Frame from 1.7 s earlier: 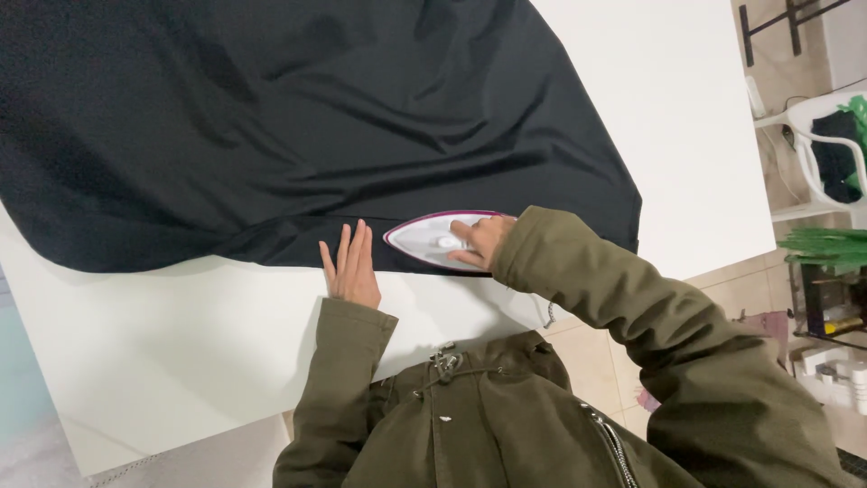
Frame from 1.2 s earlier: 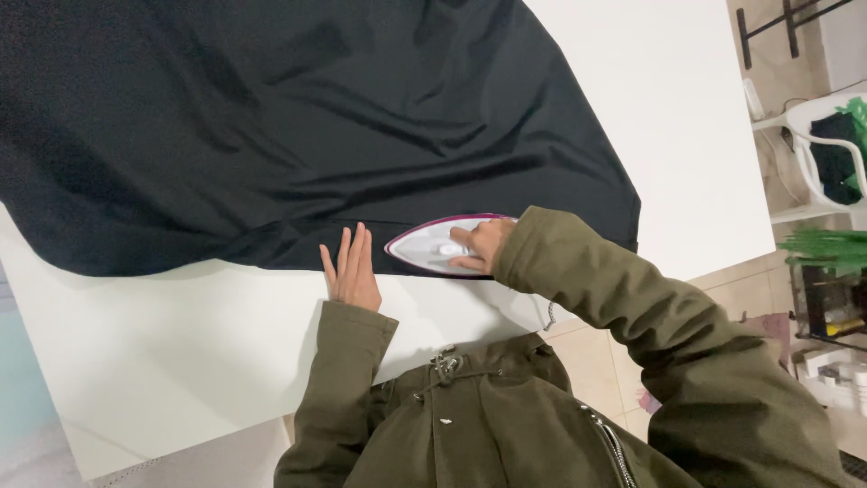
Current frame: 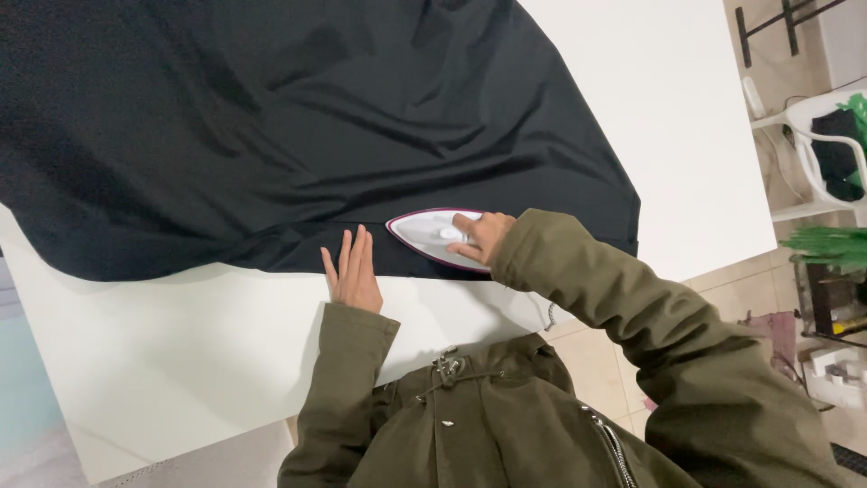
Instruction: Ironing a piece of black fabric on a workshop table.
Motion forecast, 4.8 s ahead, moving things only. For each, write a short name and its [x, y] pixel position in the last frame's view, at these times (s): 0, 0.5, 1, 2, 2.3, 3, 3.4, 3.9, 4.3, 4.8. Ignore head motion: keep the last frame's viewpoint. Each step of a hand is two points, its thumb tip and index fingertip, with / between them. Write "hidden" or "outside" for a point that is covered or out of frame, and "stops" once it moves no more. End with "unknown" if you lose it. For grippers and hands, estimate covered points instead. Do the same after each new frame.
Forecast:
white and magenta iron: [452, 239] [452, 240] [506, 219] [517, 256] [531, 251] [532, 255] [518, 255] [510, 258] [480, 254] [452, 249]
left hand: [361, 266]/[368, 236] [361, 267]/[367, 235] [359, 269]/[365, 235] [425, 262]/[415, 226] [427, 260]/[415, 225] [442, 262]/[433, 227] [428, 263]/[418, 228] [361, 265]/[348, 234] [341, 263]/[329, 234] [346, 263]/[334, 233]
right hand: [447, 248]/[462, 230] [448, 252]/[460, 232] [501, 235]/[511, 211] [518, 272]/[522, 250] [532, 264]/[537, 241] [532, 279]/[530, 248] [532, 280]/[532, 249] [521, 276]/[517, 249] [489, 272]/[483, 246] [463, 270]/[454, 244]

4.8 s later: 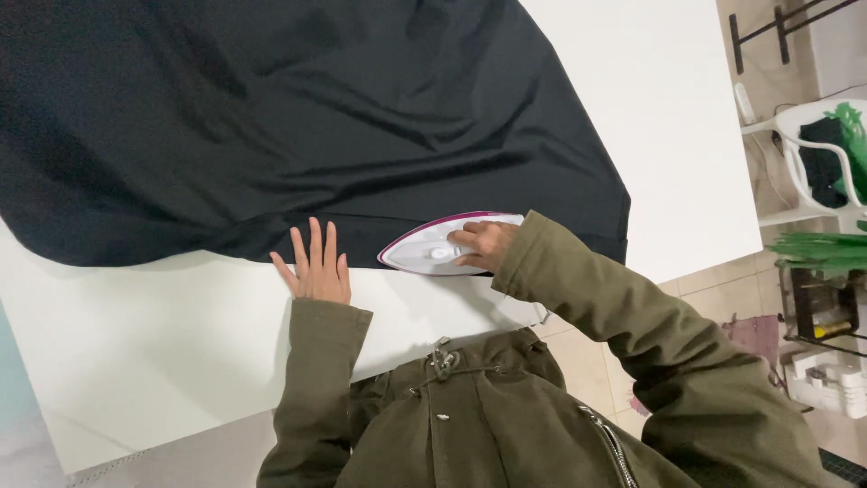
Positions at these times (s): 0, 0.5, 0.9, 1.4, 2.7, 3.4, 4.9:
white and magenta iron: [448, 244] [427, 243] [431, 240] [452, 236] [482, 210] stops
left hand: [341, 257]/[330, 226] [339, 254]/[328, 223] [342, 252]/[329, 220] [346, 240]/[339, 207] [391, 192]/[396, 166] [374, 204]/[383, 174] [384, 222]/[390, 189]
right hand: [459, 266]/[451, 240] [433, 263]/[430, 240] [437, 257]/[432, 228] [460, 246]/[448, 221] [483, 224]/[472, 196] [480, 222]/[469, 193] [486, 229]/[464, 202]

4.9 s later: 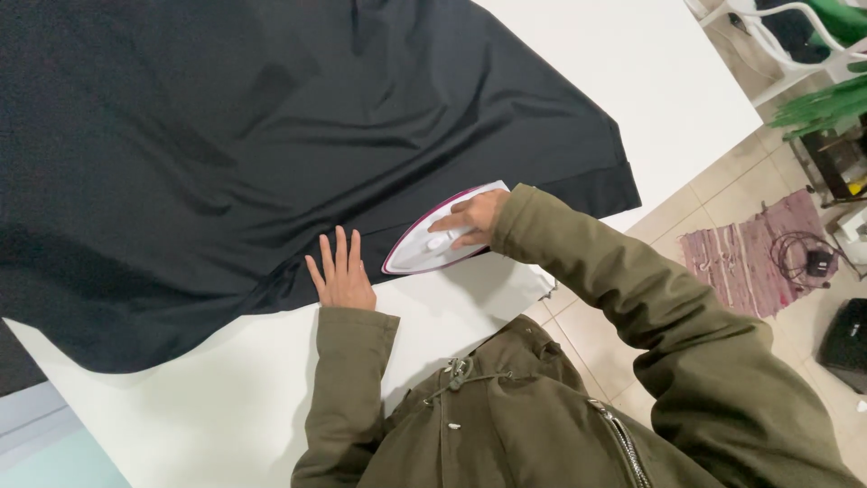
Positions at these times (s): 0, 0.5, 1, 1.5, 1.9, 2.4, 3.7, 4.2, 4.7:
white and magenta iron: [443, 233] [441, 210] [499, 231] [498, 227] [493, 223] [499, 217] [715, 126] [707, 163] [717, 159]
left hand: [360, 265]/[355, 233] [358, 266]/[353, 234] [421, 262]/[407, 228] unknown
right hand: [455, 250]/[427, 229] [451, 218]/[433, 193] [510, 246]/[486, 223] [511, 247]/[487, 224] [508, 243]/[485, 218] [511, 236]/[486, 212] [727, 151]/[747, 133] [700, 186]/[716, 178] [696, 215]/[717, 208]

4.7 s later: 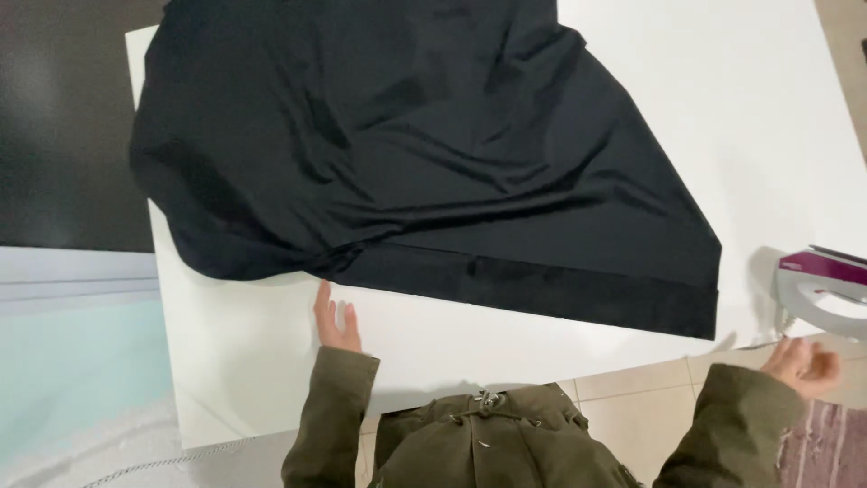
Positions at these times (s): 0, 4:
black fabric: [400, 142] [417, 156]
right hand: [788, 339]/[816, 340] [685, 151]/[698, 113]

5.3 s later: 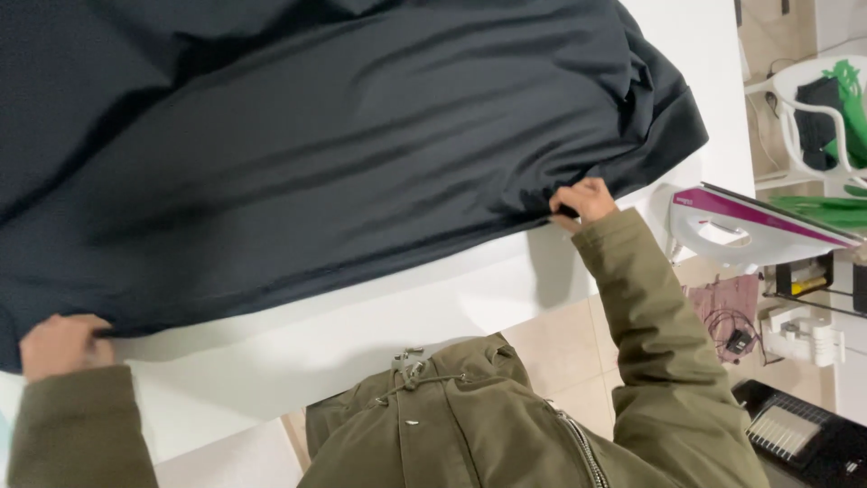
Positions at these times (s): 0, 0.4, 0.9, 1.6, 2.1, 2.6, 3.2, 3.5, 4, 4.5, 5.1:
white and magenta iron: [748, 228] [748, 228] [748, 228] [748, 228] [748, 228] [729, 226] [541, 222] [524, 208] [522, 209] stops
black fabric: [312, 136] [319, 124] [327, 135] [397, 66] stops
left hand: [98, 333]/[102, 326] [81, 283]/[80, 285] [436, 276]/[438, 230] [468, 283]/[469, 237] [469, 280]/[474, 239] [466, 278]/[469, 238] [464, 265]/[475, 236] [461, 263]/[470, 235] [463, 262]/[471, 236] [468, 236]/[474, 229] [469, 237]/[475, 228]
right hand: [555, 222]/[556, 212] [554, 196]/[558, 180] [522, 201]/[523, 186] [527, 250]/[521, 223] [567, 260]/[576, 242] [695, 250]/[725, 242] [526, 232]/[544, 221] [508, 213]/[528, 210] [509, 211]/[529, 209] [499, 215]/[520, 209] [498, 215]/[518, 206]

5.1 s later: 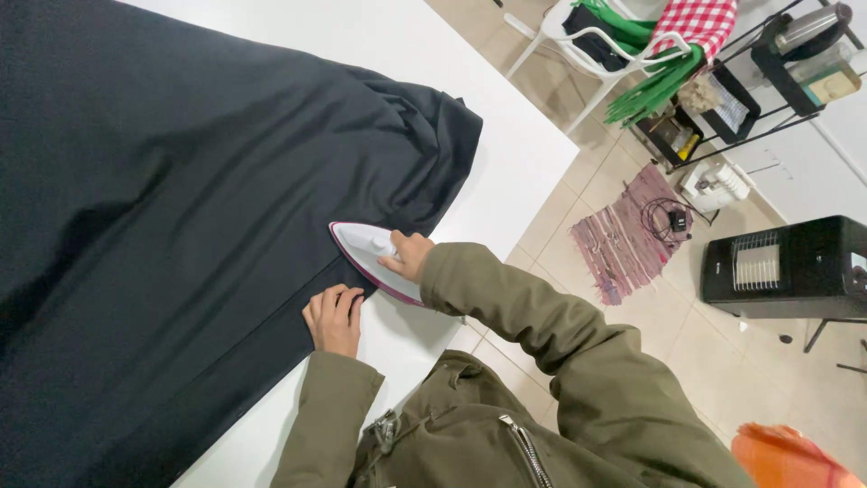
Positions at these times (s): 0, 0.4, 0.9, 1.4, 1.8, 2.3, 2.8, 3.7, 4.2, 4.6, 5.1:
white and magenta iron: [381, 259] [380, 258] [381, 258] [381, 258] [381, 257] [386, 256] [339, 289] [283, 319] [287, 320] stops
left hand: [362, 300]/[360, 290] [361, 299]/[359, 290] [360, 300]/[359, 290] [361, 299]/[359, 290] [361, 299]/[359, 290] [358, 300]/[357, 291] [267, 382]/[271, 364] [268, 382]/[252, 358] [301, 388]/[269, 361] stops
right hand: [380, 262]/[394, 242] [379, 262]/[394, 243] [379, 262]/[394, 243] [380, 261]/[394, 242] [380, 261]/[395, 240] [387, 258]/[404, 241] [367, 290]/[361, 256] [325, 332]/[310, 297] [335, 333]/[320, 297] stops

